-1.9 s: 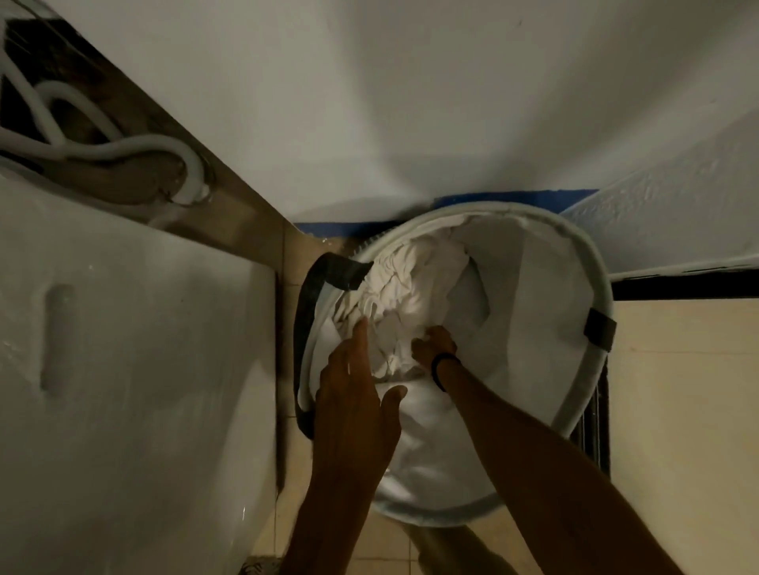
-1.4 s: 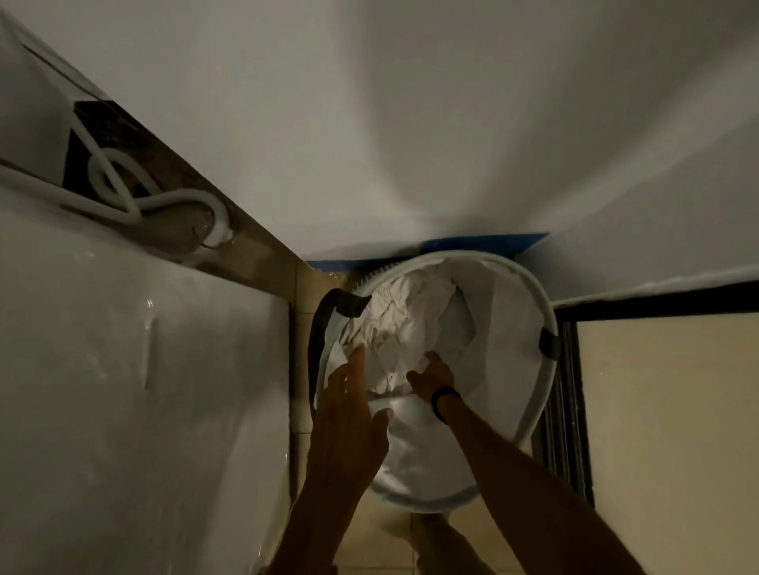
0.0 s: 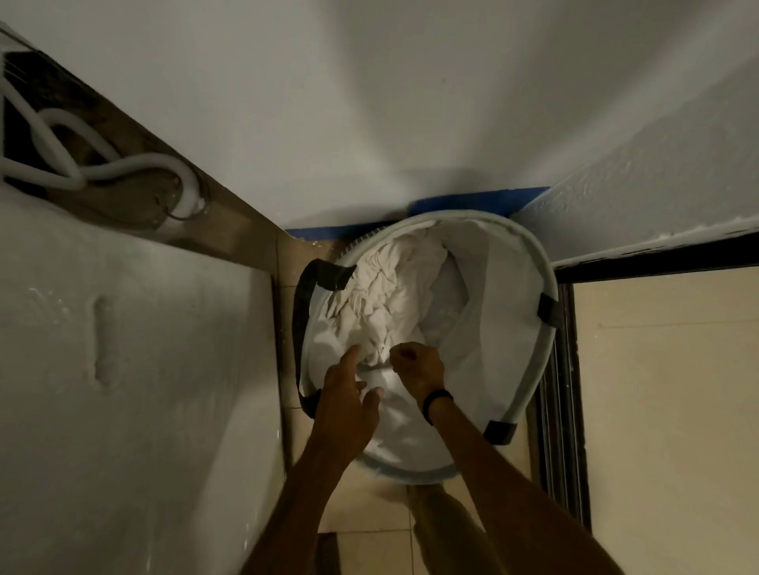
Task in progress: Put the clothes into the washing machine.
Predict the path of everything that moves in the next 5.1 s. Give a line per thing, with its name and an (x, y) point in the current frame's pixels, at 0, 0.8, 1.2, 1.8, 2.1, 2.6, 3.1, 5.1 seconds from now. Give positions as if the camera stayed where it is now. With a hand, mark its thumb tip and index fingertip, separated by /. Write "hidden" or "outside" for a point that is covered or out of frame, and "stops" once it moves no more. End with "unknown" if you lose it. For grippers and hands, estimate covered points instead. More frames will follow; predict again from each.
white garment: (382, 336) (389, 363) (396, 391) hidden hidden outside outside outside
cream garment: (389, 277) (389, 277) hidden hidden hidden hidden hidden (389, 237)

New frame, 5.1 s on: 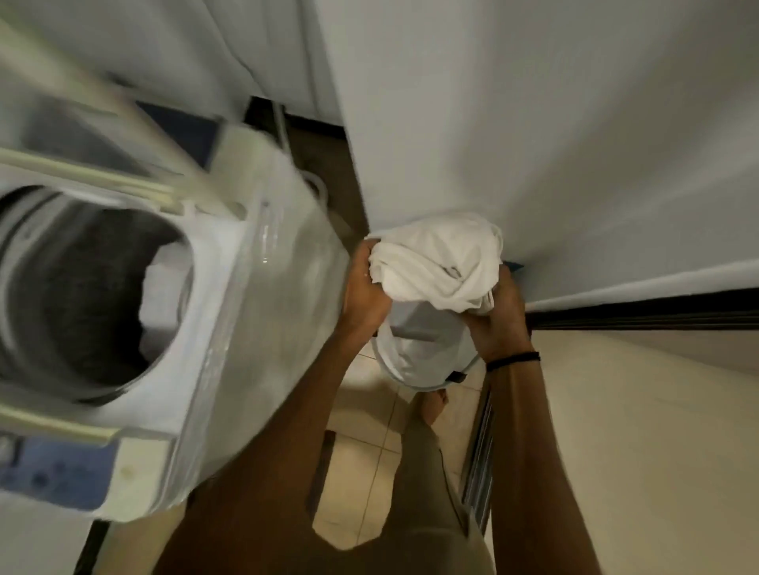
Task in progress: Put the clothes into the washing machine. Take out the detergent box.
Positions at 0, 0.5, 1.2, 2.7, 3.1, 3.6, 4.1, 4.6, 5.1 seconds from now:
cream garment: (436, 261) (255, 234) (141, 238) (152, 297) stops
white detergent drawer: (90, 193) (90, 193) (90, 193) (90, 193) (90, 193) (71, 191) (105, 199) (68, 207) (38, 211)
left hand: (381, 259)/(377, 242) outside outside outside outside outside/(19, 206) (33, 167)/(68, 187) outside/(32, 219) outside
right hand: (478, 264)/(466, 259) outside/(23, 258) outside outside outside (20, 170)/(76, 213) (93, 180)/(123, 207) (54, 198)/(113, 233) outside

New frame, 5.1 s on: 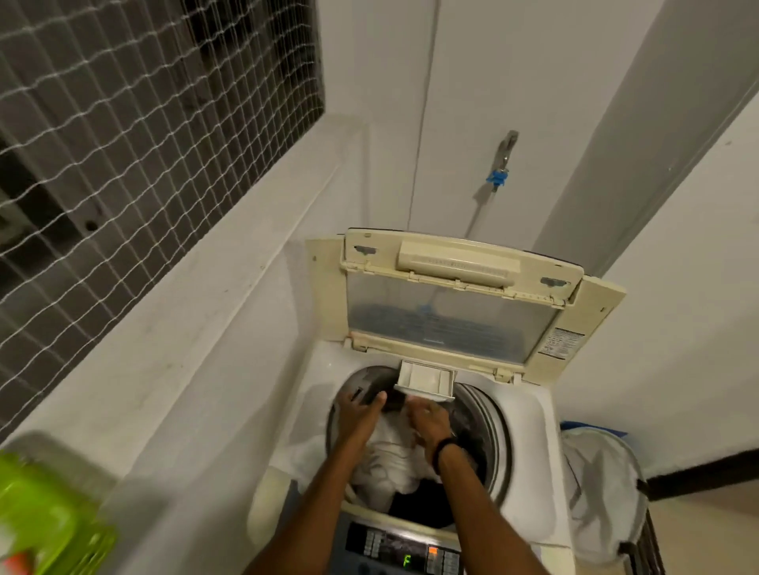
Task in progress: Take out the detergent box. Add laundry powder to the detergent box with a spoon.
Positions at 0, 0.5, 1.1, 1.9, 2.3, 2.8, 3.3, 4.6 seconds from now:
metal spoon: hidden outside outside outside outside outside outside (424, 364)
left hand: (383, 386)/(358, 391) (220, 386)/(194, 368) outside outside outside outside outside (365, 356)/(372, 364)
right hand: (404, 394)/(399, 406) (284, 357)/(276, 352) outside outside outside outside outside (455, 364)/(445, 359)

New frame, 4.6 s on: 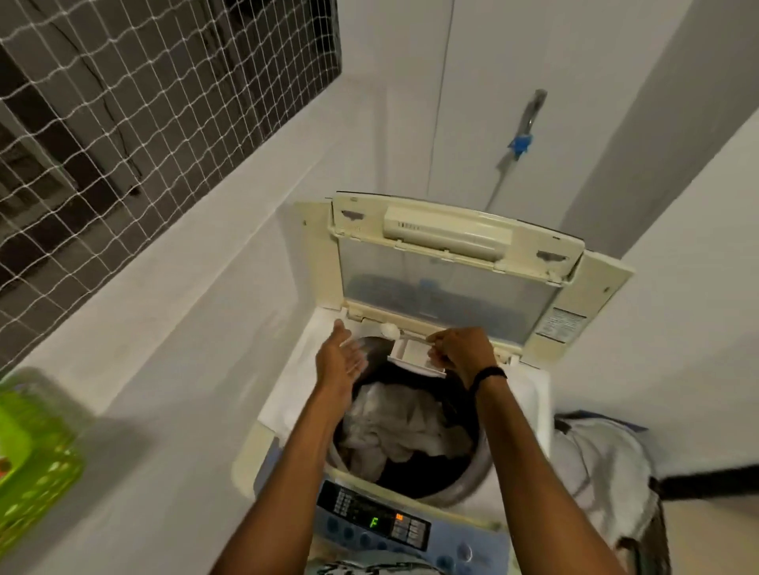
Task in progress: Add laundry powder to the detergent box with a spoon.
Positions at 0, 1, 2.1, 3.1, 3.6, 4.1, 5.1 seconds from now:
metal spoon: (409, 336) (437, 359) (306, 310) outside outside outside (4, 413)
left hand: (349, 324)/(359, 333) (379, 337)/(390, 358) (200, 293)/(218, 284) outside outside outside outside
right hand: (442, 338)/(433, 333) (444, 392)/(443, 372) (338, 322)/(336, 316) outside outside outside (100, 377)/(67, 393)

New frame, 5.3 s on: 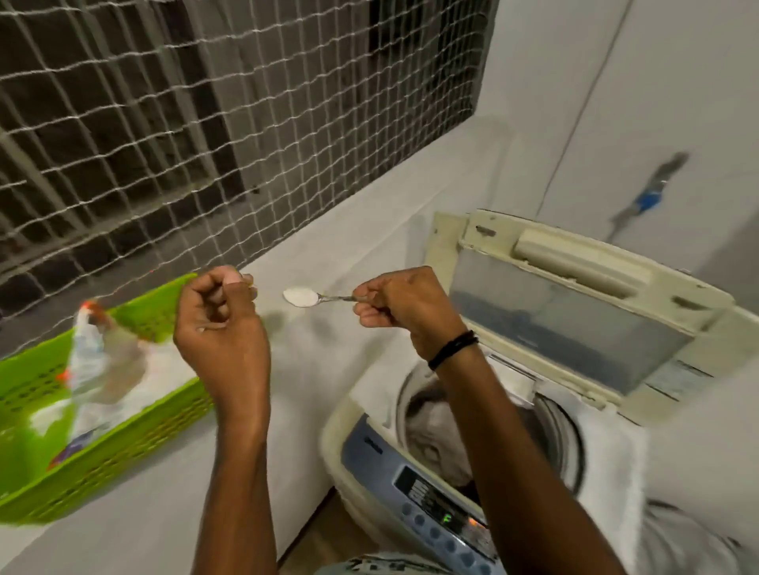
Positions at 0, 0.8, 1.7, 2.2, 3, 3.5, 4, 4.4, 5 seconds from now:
metal spoon: (325, 298) (521, 364) (525, 367) (414, 286) (164, 349) (137, 391) (154, 363) (150, 355) (230, 313)
white and orange laundry powder packet: (113, 382) (113, 382) (113, 382) (113, 382) (113, 382) (98, 377) (130, 370) (143, 371) (129, 400)
left hand: (229, 274)/(231, 274) (464, 343)/(472, 351) (469, 340)/(470, 351) (346, 239)/(346, 227) (38, 367)/(22, 375) (70, 400)/(84, 414) (61, 399)/(72, 415) (80, 401)/(86, 395) (140, 287)/(124, 268)
right hand: (373, 300)/(360, 299) (543, 379)/(532, 379) (530, 383)/(522, 381) (444, 306)/(440, 299) (176, 334)/(181, 331) (130, 353)/(151, 372) (175, 331)/(178, 344) (193, 327)/(182, 335) (289, 296)/(268, 302)

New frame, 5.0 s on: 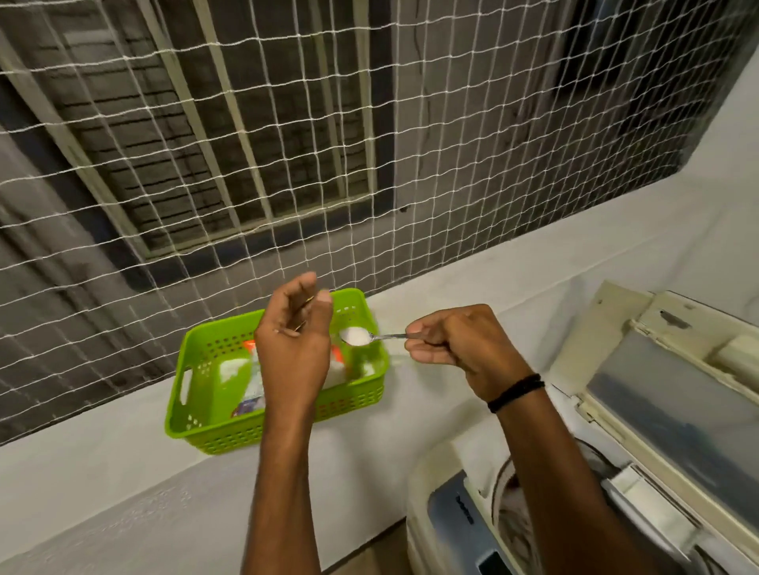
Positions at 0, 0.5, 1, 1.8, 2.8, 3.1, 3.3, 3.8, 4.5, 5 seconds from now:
metal spoon: (379, 337) (558, 368) (698, 514) (653, 465) (336, 345) (310, 349) (298, 368) (310, 354) (347, 339) (507, 353)
white and orange laundry powder packet: (255, 385) (255, 385) (255, 385) (255, 385) (295, 362) (292, 358) (288, 356) (292, 360) (304, 359) (304, 359)
left hand: (324, 297)/(317, 279) (538, 307)/(544, 306) (632, 455)/(618, 467) (601, 404)/(600, 416) (269, 349)/(259, 369) (258, 358)/(259, 362) (257, 350)/(257, 356) (264, 358)/(263, 353) (257, 311)/(245, 294) (424, 295)/(446, 298)
right hand: (435, 336)/(415, 337) (621, 396)/(607, 393) (729, 538)/(712, 534) (687, 496)/(681, 491) (348, 343)/(346, 335) (319, 342)/(325, 350) (322, 351)/(316, 361) (343, 329)/(340, 339) (399, 341)/(387, 340) (561, 375)/(546, 368)

